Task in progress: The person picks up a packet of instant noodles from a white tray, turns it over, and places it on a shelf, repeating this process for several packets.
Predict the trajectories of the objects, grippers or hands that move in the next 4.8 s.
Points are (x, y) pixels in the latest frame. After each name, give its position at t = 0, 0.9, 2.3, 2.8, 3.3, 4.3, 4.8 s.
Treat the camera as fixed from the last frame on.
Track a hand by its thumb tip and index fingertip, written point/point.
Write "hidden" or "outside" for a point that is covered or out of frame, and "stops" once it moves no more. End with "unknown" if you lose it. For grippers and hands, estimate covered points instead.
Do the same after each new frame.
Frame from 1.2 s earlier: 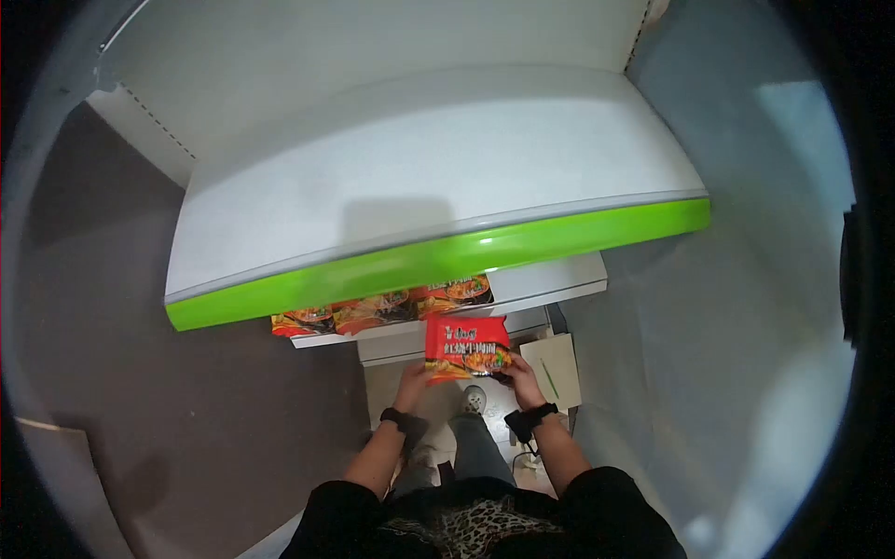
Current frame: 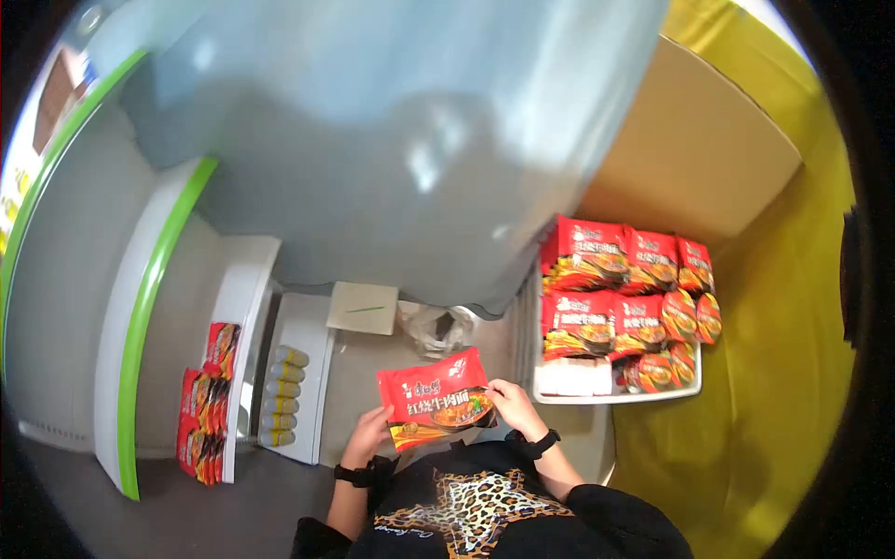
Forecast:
red instant noodle packet: (435, 400) (641, 318) stops
left hand: (389, 407)/(401, 407) (626, 317)/(618, 314) (517, 332)/(512, 321) (362, 419)/(359, 407) (274, 490)/(272, 483) (230, 379)/(236, 378) (235, 374)/(239, 372)
right hand: (489, 391)/(489, 392) (671, 328)/(671, 328) (644, 330)/(666, 305) (537, 346)/(545, 313) (405, 363)/(399, 340) (269, 331)/(267, 326) (246, 322)/(245, 319)

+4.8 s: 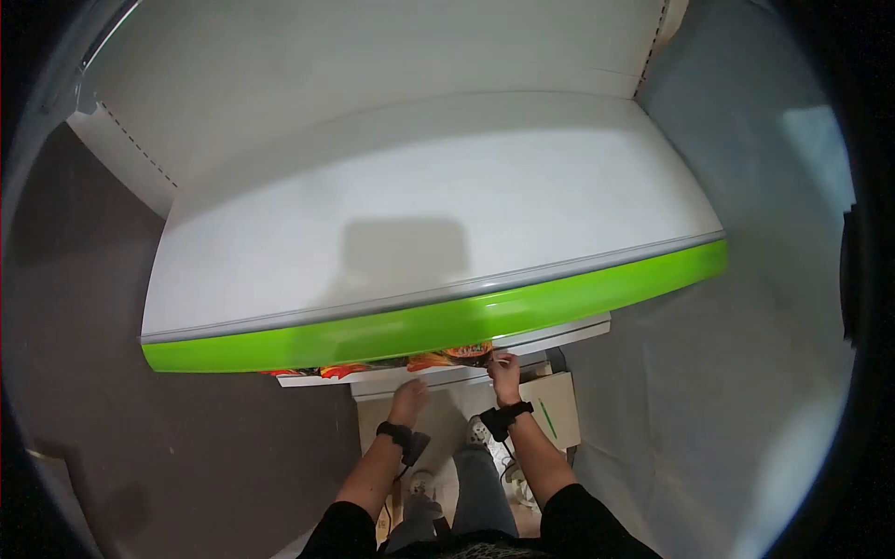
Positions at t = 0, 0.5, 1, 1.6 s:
red instant noodle packet: (450, 356) (464, 443) outside outside
left hand: (418, 380)/(423, 375) (414, 447)/(424, 447) (403, 556)/(414, 542) outside
right hand: (491, 358)/(494, 349) (496, 476)/(492, 458) outside outside

